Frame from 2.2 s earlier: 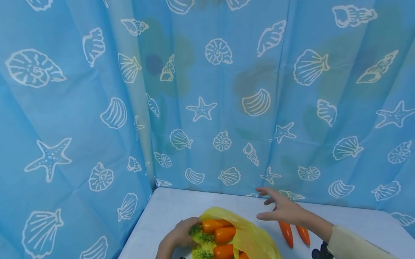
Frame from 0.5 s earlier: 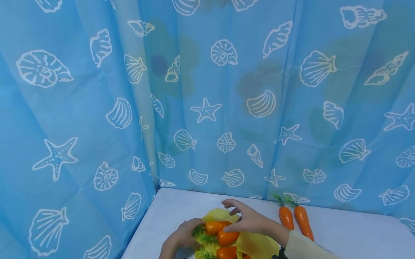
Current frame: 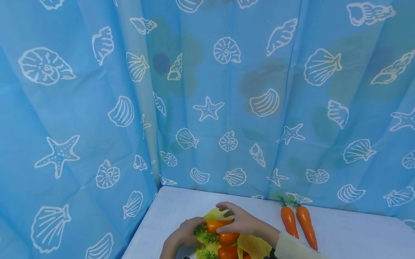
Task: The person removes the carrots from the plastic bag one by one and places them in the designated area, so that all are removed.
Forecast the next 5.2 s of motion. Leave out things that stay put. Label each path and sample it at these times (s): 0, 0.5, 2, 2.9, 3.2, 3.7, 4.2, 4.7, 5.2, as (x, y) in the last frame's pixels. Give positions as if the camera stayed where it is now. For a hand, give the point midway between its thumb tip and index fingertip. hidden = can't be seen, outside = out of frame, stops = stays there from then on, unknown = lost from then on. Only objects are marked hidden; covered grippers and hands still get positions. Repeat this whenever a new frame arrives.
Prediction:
orange toy carrot: (219, 226) (219, 226) (220, 227) (221, 227) (221, 225) (221, 224) (221, 224) (221, 217) (218, 209)
right hand: (219, 212) (220, 214) (219, 224) (219, 224) (219, 223) (219, 221) (218, 218) (217, 213) (215, 205)

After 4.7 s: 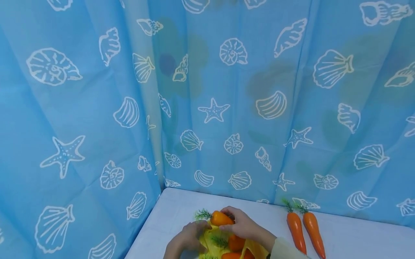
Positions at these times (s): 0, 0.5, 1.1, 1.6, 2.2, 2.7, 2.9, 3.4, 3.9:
orange toy carrot: (224, 221) (222, 213) (229, 204) (246, 201) (277, 198) (301, 201) (308, 204) (324, 212) (334, 222)
right hand: (220, 216) (219, 208) (226, 196) (242, 193) (271, 191) (294, 193) (300, 195) (316, 202) (327, 212)

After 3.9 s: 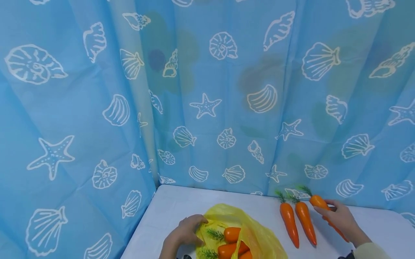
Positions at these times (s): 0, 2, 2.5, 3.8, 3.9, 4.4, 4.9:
orange toy carrot: (324, 210) (325, 225) stops
right hand: (317, 201) (324, 218) (323, 218) unknown

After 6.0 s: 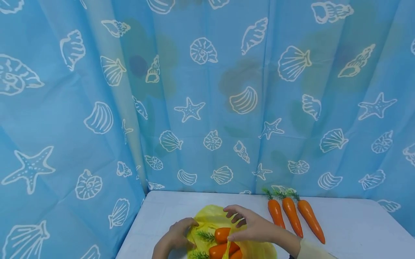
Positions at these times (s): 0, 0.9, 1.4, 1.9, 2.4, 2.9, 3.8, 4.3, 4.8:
orange toy carrot: (237, 255) (237, 255) (237, 255) (237, 255) (237, 255) (245, 253) (245, 249) (241, 250) (238, 248)
right hand: (227, 217) (213, 251) (207, 257) outside (231, 249) (239, 246) (242, 244) (235, 247) (236, 244)

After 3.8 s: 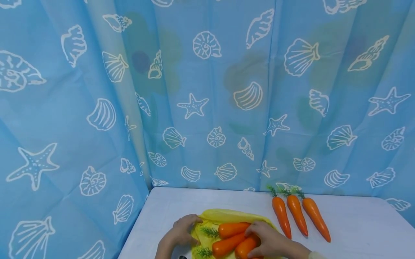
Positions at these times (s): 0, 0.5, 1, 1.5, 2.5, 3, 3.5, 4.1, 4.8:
orange toy carrot: (248, 247) (244, 248) (241, 246) (241, 231) (247, 208) (256, 202) (273, 195) (296, 186) (318, 191)
yellow plastic bag: (239, 224) (239, 223) (239, 223) (238, 221) (241, 228) (242, 232) stops
right hand: (245, 242) (239, 244) (240, 242) (241, 227) (247, 208) (254, 197) (270, 191) (292, 183) (315, 188)

